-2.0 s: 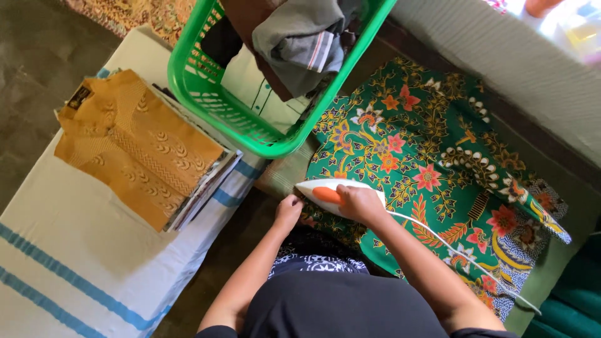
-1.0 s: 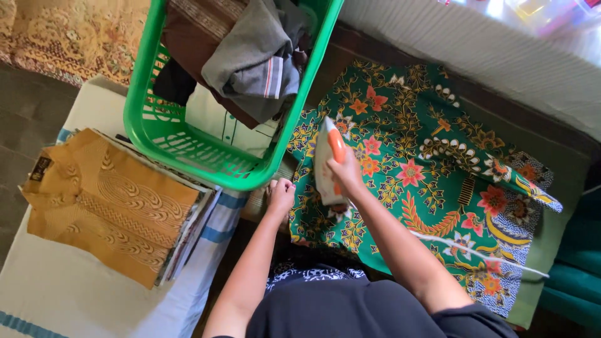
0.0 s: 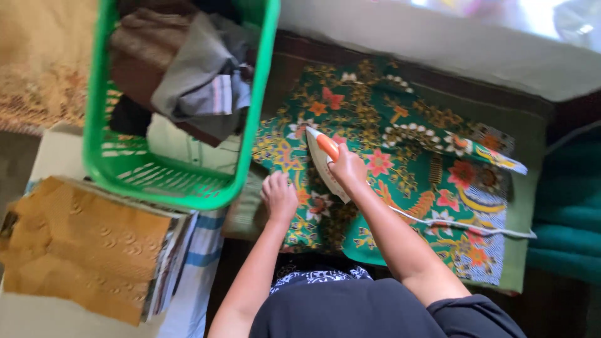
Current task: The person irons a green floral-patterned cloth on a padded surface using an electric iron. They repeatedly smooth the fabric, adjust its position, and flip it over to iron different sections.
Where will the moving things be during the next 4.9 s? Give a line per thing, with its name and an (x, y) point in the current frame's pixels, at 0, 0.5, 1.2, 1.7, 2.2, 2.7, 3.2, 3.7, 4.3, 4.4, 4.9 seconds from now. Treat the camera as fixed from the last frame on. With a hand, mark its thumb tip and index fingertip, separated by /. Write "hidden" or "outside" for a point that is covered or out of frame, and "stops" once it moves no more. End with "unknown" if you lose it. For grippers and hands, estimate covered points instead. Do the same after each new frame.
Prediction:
white electric iron with orange handle: (330, 161) (410, 174) (508, 216) (495, 223) (390, 196) (324, 204) (432, 219) (510, 241) (377, 215) (353, 209) (288, 209)
left hand: (292, 188)/(288, 175) (305, 168)/(290, 153) (303, 170)/(286, 155) (279, 220)/(265, 209) (274, 221)/(272, 222) (273, 218)/(271, 221) (268, 221)/(265, 220) (266, 226)/(264, 226) (273, 239)/(271, 238) (274, 241)/(273, 240) (271, 243)/(271, 243)
right hand: (330, 161)/(340, 154) (417, 177)/(422, 171) (517, 216)/(522, 212) (501, 228)/(504, 220) (398, 203)/(397, 189) (322, 211)/(321, 200) (439, 228)/(439, 217) (520, 248)/(523, 240) (386, 224)/(387, 211) (359, 216)/(361, 205) (295, 216)/(291, 202)

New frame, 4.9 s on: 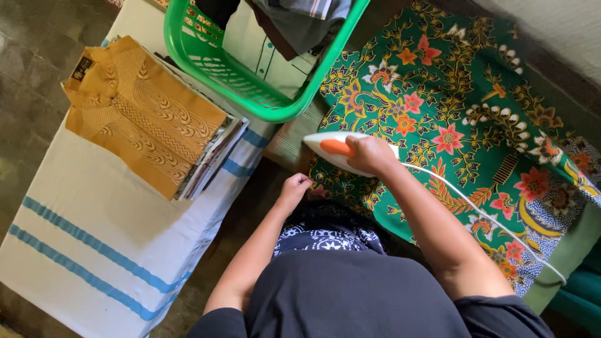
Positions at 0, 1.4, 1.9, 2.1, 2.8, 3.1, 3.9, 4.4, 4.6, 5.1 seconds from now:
white electric iron with orange handle: (346, 152) (395, 196) (352, 171) (369, 185) (482, 273) (523, 295) (374, 192) (339, 157) (344, 150) (423, 201)
left hand: (312, 181)/(311, 182) (311, 178)/(311, 180) (311, 175)/(310, 179) (317, 177)/(314, 179) (308, 174)/(305, 172) (304, 172)/(303, 169) (308, 178)/(309, 178) (306, 180)/(307, 182) (306, 179)/(304, 181) (313, 158)/(308, 151)
right hand: (350, 161)/(350, 147) (398, 208)/(404, 196) (354, 181)/(359, 169) (369, 194)/(374, 183) (488, 287)/(490, 273) (532, 309)/(534, 295) (376, 200)/(380, 188) (344, 163)/(344, 151) (346, 159)/(350, 146) (429, 208)/(432, 199)

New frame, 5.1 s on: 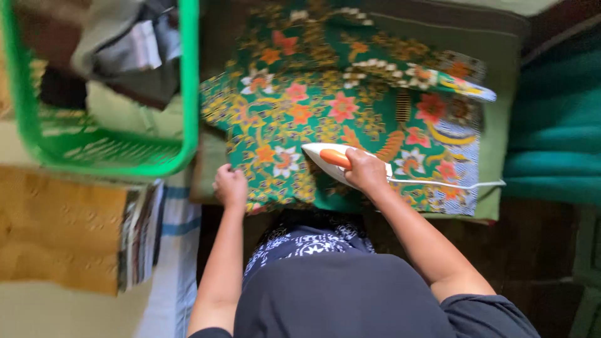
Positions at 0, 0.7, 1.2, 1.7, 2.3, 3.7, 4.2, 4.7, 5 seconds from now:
white electric iron with orange handle: (344, 164) (469, 162) (356, 148) (263, 142) (273, 106) (478, 136) (416, 146) (291, 162) (354, 162)
left hand: (236, 173)/(229, 168) (232, 168)/(225, 169) (230, 169)/(230, 169) (232, 169)/(233, 173) (228, 170)/(230, 174) (230, 177)/(225, 178) (237, 180)/(232, 182) (233, 183)/(229, 183) (232, 183)/(226, 183)
right hand: (351, 168)/(350, 159) (480, 172)/(484, 159) (362, 154)/(363, 142) (272, 143)/(263, 135) (280, 106)/(277, 95) (491, 140)/(497, 133) (423, 154)/(424, 138) (290, 169)/(291, 157) (356, 167)/(354, 158)

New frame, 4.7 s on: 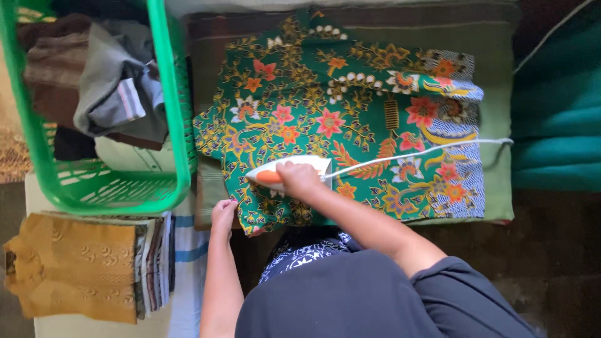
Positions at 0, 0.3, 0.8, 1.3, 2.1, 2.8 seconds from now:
white electric iron with orange handle: (285, 175) (344, 165) (480, 160) (371, 167) (402, 192) (512, 162)
left hand: (239, 202)/(236, 202) (238, 202)/(233, 202) (239, 204)/(235, 205) (243, 208)/(241, 209) (239, 209)/(237, 208) (235, 214)/(235, 214)
right hand: (286, 181)/(284, 169) (347, 171)/(344, 162) (493, 166)/(498, 157) (377, 171)/(371, 156) (411, 200)/(409, 187) (521, 165)/(532, 161)

